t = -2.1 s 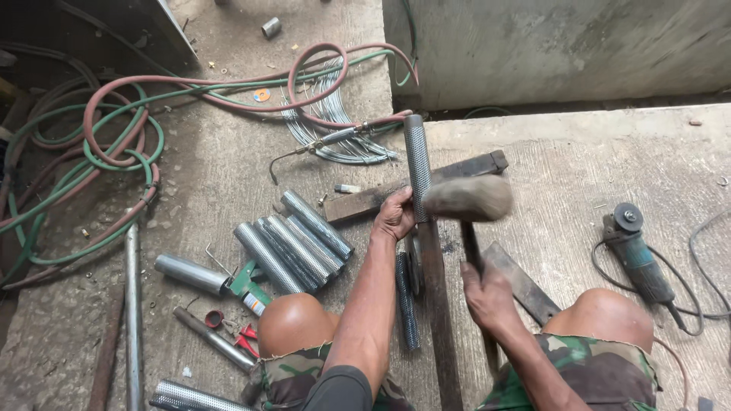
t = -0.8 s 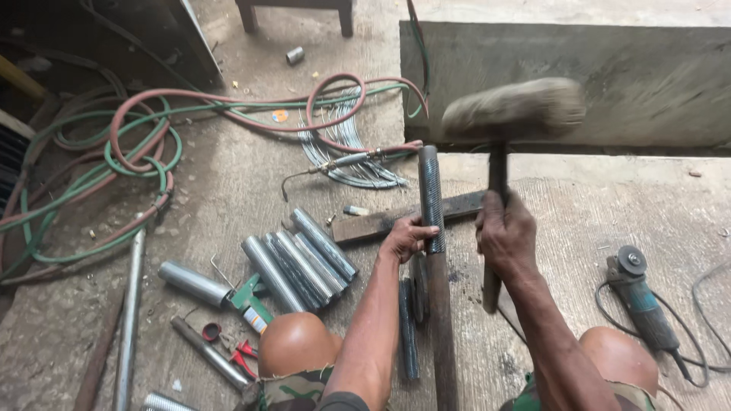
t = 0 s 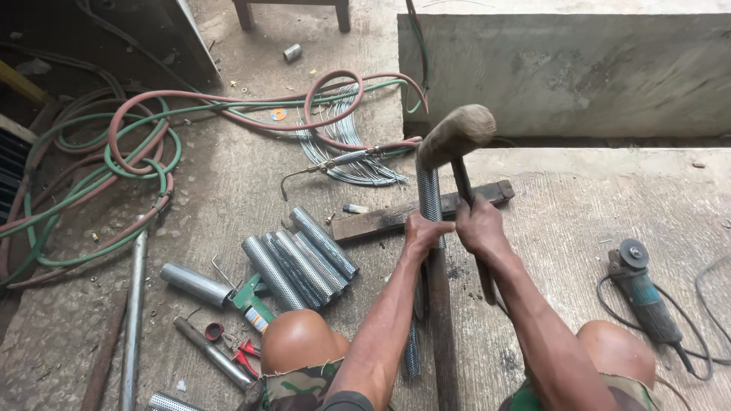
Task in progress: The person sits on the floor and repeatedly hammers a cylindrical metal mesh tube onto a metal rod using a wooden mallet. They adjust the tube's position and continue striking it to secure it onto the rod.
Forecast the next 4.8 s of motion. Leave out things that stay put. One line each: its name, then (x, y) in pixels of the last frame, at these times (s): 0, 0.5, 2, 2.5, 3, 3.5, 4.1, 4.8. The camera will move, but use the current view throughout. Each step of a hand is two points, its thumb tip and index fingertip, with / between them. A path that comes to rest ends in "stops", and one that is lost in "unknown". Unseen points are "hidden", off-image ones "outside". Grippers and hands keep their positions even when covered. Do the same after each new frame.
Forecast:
wooden mallet: (457, 144) (577, 129) (497, 205) (510, 189) (483, 183) (476, 180) (500, 179) (534, 251)
perforated metal mesh tube: (429, 196) (428, 197) (429, 194) (430, 195) (430, 198) (430, 198) (431, 186) (326, 94)
left hand: (456, 234)/(437, 227) (432, 219)/(432, 216) (427, 238)/(435, 219) (434, 240)/(435, 227) (441, 241)/(434, 229) (441, 241)/(436, 228) (446, 233)/(439, 219) (345, 128)/(337, 126)
right hand: (457, 202)/(464, 213) (521, 209)/(501, 208) (488, 279)/(482, 289) (498, 258)/(489, 274) (482, 251)/(476, 266) (476, 246)/(473, 257) (493, 252)/(488, 266) (536, 289)/(515, 304)

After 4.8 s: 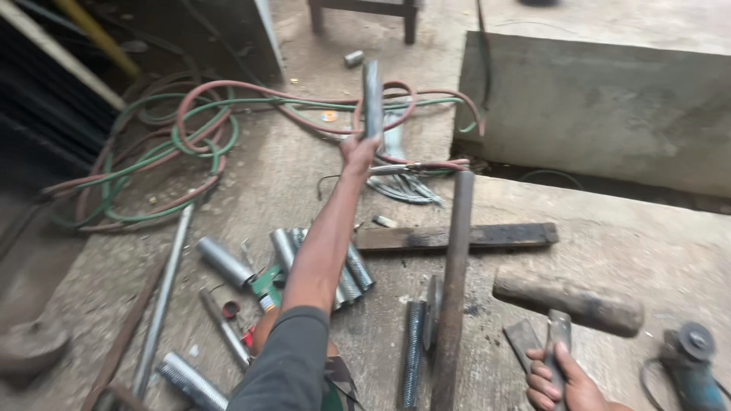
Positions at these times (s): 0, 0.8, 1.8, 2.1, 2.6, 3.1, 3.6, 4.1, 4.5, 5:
wooden mallet: (565, 306) (537, 299) (547, 301) (555, 302) (559, 297) (673, 268) (548, 205) (504, 221) (493, 231) (476, 224)
perforated metal mesh tube: (372, 105) (272, 273) stops
perforated metal mesh tube: (412, 354) (412, 354) (403, 162) (439, 136) (480, 144) (461, 192) (454, 193) stops
left hand: (386, 140)/(378, 137) (314, 269)/(302, 261) (402, 162)/(398, 158) (437, 144)/(427, 143) (485, 162)/(465, 166) (465, 246)/(452, 227) (442, 227)/(453, 222) (439, 237)/(451, 235) (443, 244)/(460, 243) (444, 245)/(455, 243)
right hand: (559, 347)/(533, 358) (540, 331)/(517, 343) (546, 338)/(522, 348) (551, 341)/(528, 350) (554, 340)/(528, 350) (570, 322)/(555, 311) (509, 282)/(499, 293) (488, 301)/(482, 311) (478, 304)/(474, 311) (460, 304)/(470, 315)

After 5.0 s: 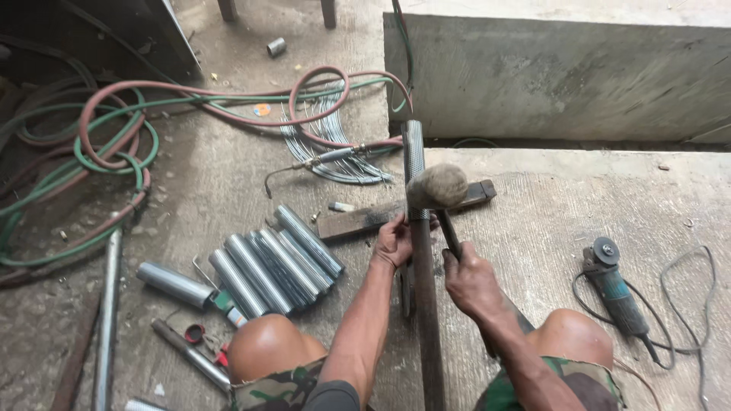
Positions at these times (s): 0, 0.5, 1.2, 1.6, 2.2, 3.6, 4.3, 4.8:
wooden mallet: (439, 192) (447, 197) (458, 160) (437, 164) (454, 134) (531, 137) (602, 189) (629, 163)
left hand: (410, 219)/(420, 214) (408, 219)/(418, 219) (413, 226)/(417, 221) (425, 226)/(426, 213) (425, 223)/(415, 216) (427, 198)/(414, 209) (409, 198)/(421, 205) (421, 171)/(411, 193)
right hand: (439, 267)/(448, 275) (456, 267)/(456, 268) (459, 237)/(456, 250) (445, 236)/(447, 245) (456, 197)/(454, 214) (497, 206)/(482, 219) (517, 237)/(498, 238) (560, 239)/(532, 237)

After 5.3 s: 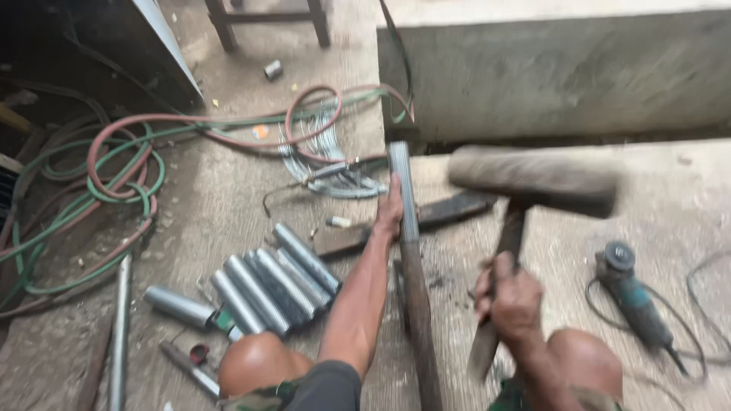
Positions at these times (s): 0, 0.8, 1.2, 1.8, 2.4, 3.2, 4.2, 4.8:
wooden mallet: (531, 187) (515, 171) (564, 135) (521, 138) (608, 101) (456, 160) (557, 138) (491, 169)
perforated metal mesh tube: (403, 192) (409, 225) (407, 218) (410, 225) (409, 216) (409, 225) (409, 224) (405, 211)
left hand: (398, 182)/(413, 209) (386, 213)/(421, 234) (441, 239)/(409, 238) (430, 251)/(427, 251) (431, 247)/(420, 244) (431, 237)/(397, 229) (432, 249)/(425, 246) (430, 252)/(396, 239)
right hand: (507, 264)/(484, 277) (474, 240)/(465, 247) (491, 209)/(476, 220) (468, 210)/(456, 215) (517, 194)/(486, 191) (456, 214)/(444, 236) (489, 211)/(466, 216) (468, 239)/(450, 237)

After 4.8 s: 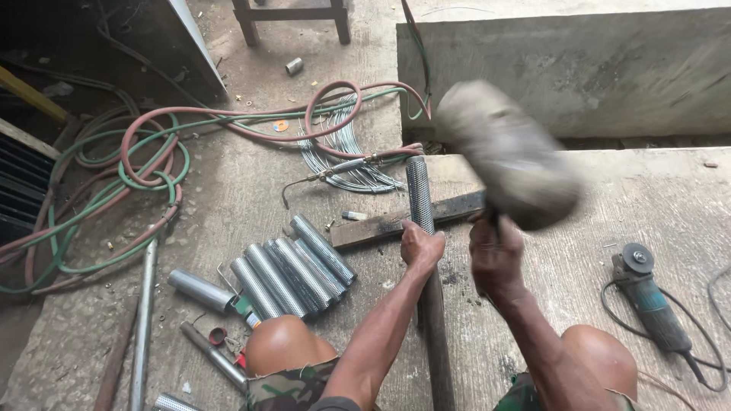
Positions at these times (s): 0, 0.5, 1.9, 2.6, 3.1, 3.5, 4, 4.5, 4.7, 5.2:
wooden mallet: (508, 160) (541, 166) (479, 142) (498, 159) (502, 207) (512, 161) (533, 129) (517, 109) (448, 152) (605, 95)
left hand: (444, 244)/(410, 231) (442, 246)/(420, 237) (438, 229)/(426, 228) (438, 254)/(432, 241) (435, 255)/(430, 238) (438, 262)/(428, 250) (437, 261)/(429, 249) (432, 261)/(424, 248) (439, 259)/(432, 248) (449, 247)/(434, 236)
right hand: (484, 228)/(465, 227) (497, 242)/(474, 248) (483, 215)/(467, 241) (481, 240)/(470, 253) (481, 282)/(471, 288) (489, 242)/(473, 260) (496, 209)/(479, 228) (489, 195)/(475, 216) (455, 224)/(459, 237) (528, 192)/(508, 198)

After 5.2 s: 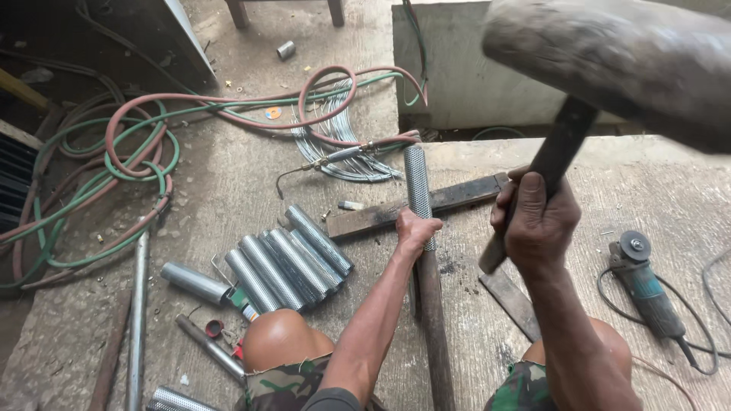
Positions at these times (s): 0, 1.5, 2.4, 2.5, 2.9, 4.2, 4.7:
wooden mallet: (611, 78) (477, 128) (465, 232) (469, 226) (455, 242) (484, 157) (462, 145)
perforated metal mesh tube: (419, 196) (419, 194) (418, 202) (418, 202) (417, 193) (417, 201) (420, 215)
left hand: (445, 235)/(429, 225) (445, 227)/(422, 223) (398, 201)/(425, 221) (401, 197)/(417, 211) (402, 189)/(425, 209) (412, 208)/(421, 218) (420, 217)/(426, 217)
right hand: (528, 180)/(507, 186) (474, 204)/(462, 227) (484, 291)/(477, 304) (477, 298)/(473, 312) (464, 318)/(464, 315) (478, 233)/(470, 251) (467, 202)/(459, 230)

